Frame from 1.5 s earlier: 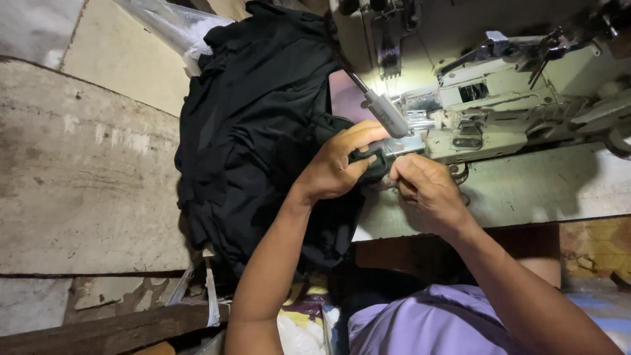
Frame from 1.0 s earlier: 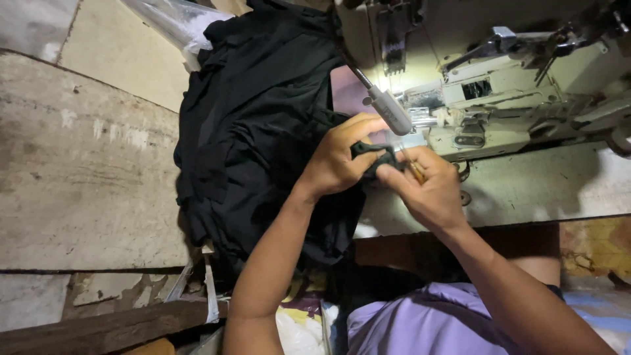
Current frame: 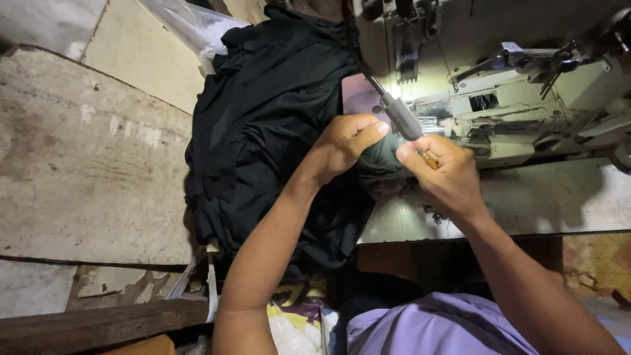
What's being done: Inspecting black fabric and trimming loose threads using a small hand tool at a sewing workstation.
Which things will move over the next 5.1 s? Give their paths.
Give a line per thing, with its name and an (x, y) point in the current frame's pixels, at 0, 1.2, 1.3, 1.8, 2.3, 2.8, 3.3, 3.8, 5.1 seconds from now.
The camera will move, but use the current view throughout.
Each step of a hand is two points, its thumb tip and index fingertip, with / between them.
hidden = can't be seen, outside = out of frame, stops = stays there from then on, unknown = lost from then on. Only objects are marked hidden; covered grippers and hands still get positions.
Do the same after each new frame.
black garment: (320, 173) (313, 172) (312, 172) (312, 171) (313, 170) (307, 170) (312, 168) (311, 166) (201, 231)
orange thread snips: (427, 158) (420, 174) (420, 173) (419, 168) (419, 156) (442, 146) (409, 168) (404, 162) (487, 212)
left hand: (385, 128)/(368, 151) (386, 134)/(374, 154) (386, 137)/(374, 157) (386, 137)/(376, 156) (384, 136)/(378, 157) (387, 149)/(388, 150) (389, 151)/(390, 148) (385, 143)/(386, 140) outside
right hand: (401, 149)/(406, 155) (398, 167)/(400, 170) (398, 165)/(400, 170) (398, 159)/(401, 168) (395, 145)/(399, 142) (421, 144)/(419, 156) (410, 170)/(396, 181) (403, 167)/(402, 187) (334, 183)/(328, 177)

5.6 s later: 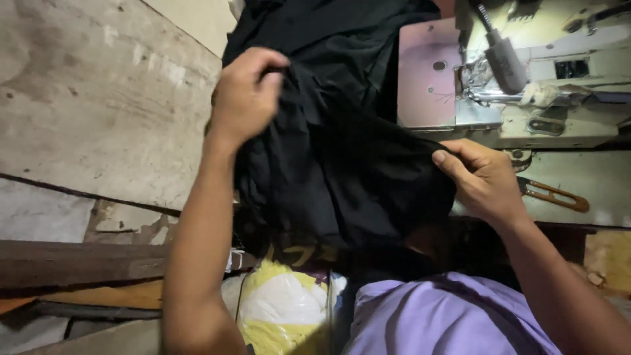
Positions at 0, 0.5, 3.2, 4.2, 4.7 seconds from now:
black garment: (330, 158) (352, 150) (304, 95) (371, 101) (362, 101)
orange thread snips: (552, 195) (552, 195) (552, 195) (507, 164) (480, 146)
left hand: (273, 75)/(285, 64) (319, 83)/(325, 76) (204, 167)/(201, 156) (450, 129)/(455, 125) (455, 154)/(452, 144)
right hand: (438, 155)/(430, 152) (452, 140)/(448, 141) (539, 209)/(510, 183) (544, 209)/(546, 207) (469, 153)/(478, 140)

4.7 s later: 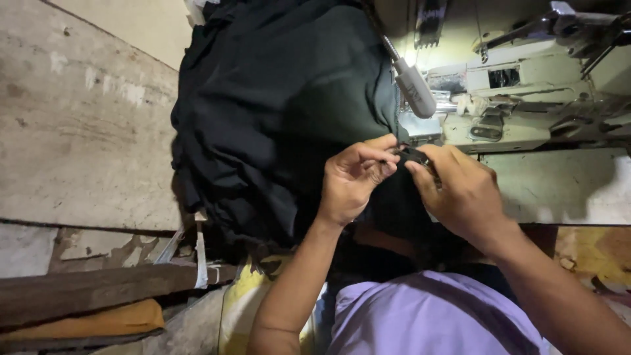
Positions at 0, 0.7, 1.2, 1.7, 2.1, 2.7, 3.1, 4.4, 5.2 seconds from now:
black garment: (296, 123) (295, 120) (304, 120) (309, 131) (307, 144) (305, 141) (297, 127) (304, 119) (311, 125)
orange thread snips: (418, 158) (437, 165) (475, 145) (476, 174) (438, 212) (495, 198) stops
left hand: (396, 167)/(392, 158) (414, 173)/(410, 166) (403, 166)/(405, 157) (394, 115)/(393, 119) (366, 117)/(376, 120) (382, 122)/(385, 116) (407, 166)/(395, 146) (386, 136)/(389, 139) (366, 153)/(366, 158)
right hand: (410, 164)/(418, 151) (421, 153)/(423, 152) (467, 147)/(465, 150) (456, 179)/(471, 167) (444, 215)/(439, 207) (405, 157)/(402, 147) (408, 150)/(411, 143) (419, 135)/(414, 132) (414, 159)/(411, 166)

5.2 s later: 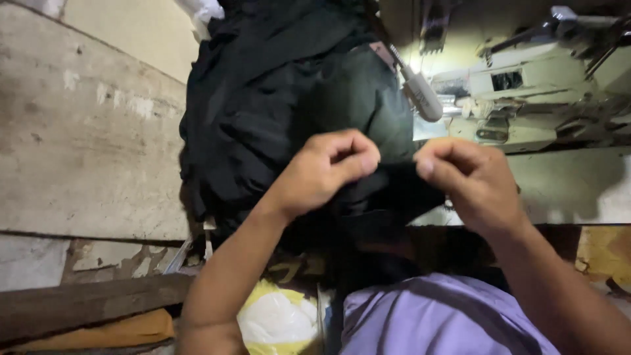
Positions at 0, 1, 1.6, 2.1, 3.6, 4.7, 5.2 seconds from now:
black garment: (320, 133) (322, 131) (284, 160) (327, 172) (328, 158) (318, 151) (319, 152)
left hand: (375, 159)/(375, 163) (380, 160)/(391, 157) (249, 160)/(244, 150) (379, 127)/(380, 117) (402, 91)/(393, 91) (404, 71)/(396, 72) (390, 93)/(389, 99)
right hand: (422, 163)/(419, 170) (408, 166)/(413, 153) (279, 186)/(275, 185) (427, 151)/(421, 143) (419, 158)/(410, 154) (417, 166)/(447, 187) (421, 159)/(411, 157)

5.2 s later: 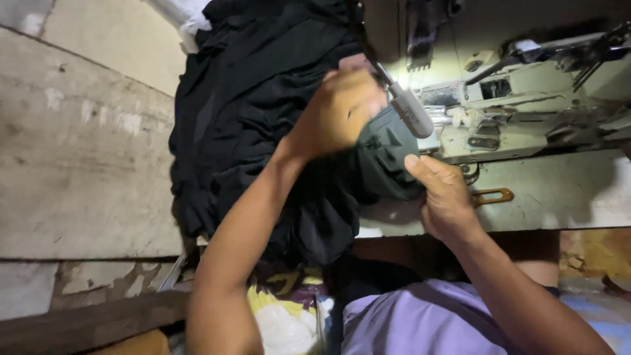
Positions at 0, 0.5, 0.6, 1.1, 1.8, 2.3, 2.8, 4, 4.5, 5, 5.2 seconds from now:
black garment: (311, 163) (310, 163) (307, 165) (307, 156) (322, 170) (318, 164) (321, 165) (315, 159) (311, 159) stops
left hand: (379, 103)/(378, 108) (345, 183)/(340, 180) (342, 187)/(337, 187) (359, 245)/(354, 251) (402, 276)/(396, 268) (394, 158)/(400, 149) (360, 161)/(347, 124) (388, 146)/(398, 144) (382, 154)/(401, 147) (367, 120)/(393, 114) (367, 115)/(391, 109)
right hand: (414, 165)/(404, 163) (419, 151)/(410, 158) (419, 154)/(408, 158) (347, 194)/(345, 202) (415, 175)/(418, 190) (423, 166)/(415, 160) (415, 181)/(408, 172) (419, 185)/(414, 179) (424, 197)/(410, 196) (414, 169)/(402, 174) (411, 163)/(396, 169)

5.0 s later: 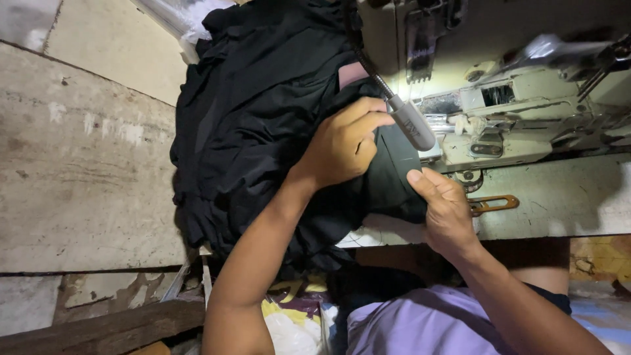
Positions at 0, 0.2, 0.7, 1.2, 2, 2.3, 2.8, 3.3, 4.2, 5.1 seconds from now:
black garment: (311, 163) (310, 163) (313, 161) (298, 157) (282, 183) (283, 188) (274, 191) (277, 193) (322, 185) (312, 164)
orange thread snips: (489, 204) (489, 204) (489, 204) (486, 210) (478, 211) (408, 218) (433, 204) (468, 206) (502, 203) (502, 203)
left hand: (368, 129)/(394, 123) (367, 124)/(391, 117) (351, 97)/(378, 88) (403, 161)/(406, 145) (348, 236)/(353, 238) (352, 238)/(355, 240) (331, 227)/(338, 234) (334, 162)/(326, 165) (395, 276)/(394, 272) (386, 157)/(402, 137)
right hand: (416, 176)/(404, 181) (412, 171)/(397, 177) (408, 166)/(415, 197) (485, 211)/(497, 191) (503, 220)/(500, 209) (401, 219)/(408, 206) (429, 214)/(432, 198) (460, 217)/(463, 198) (426, 189)/(420, 198) (418, 175)/(407, 185)

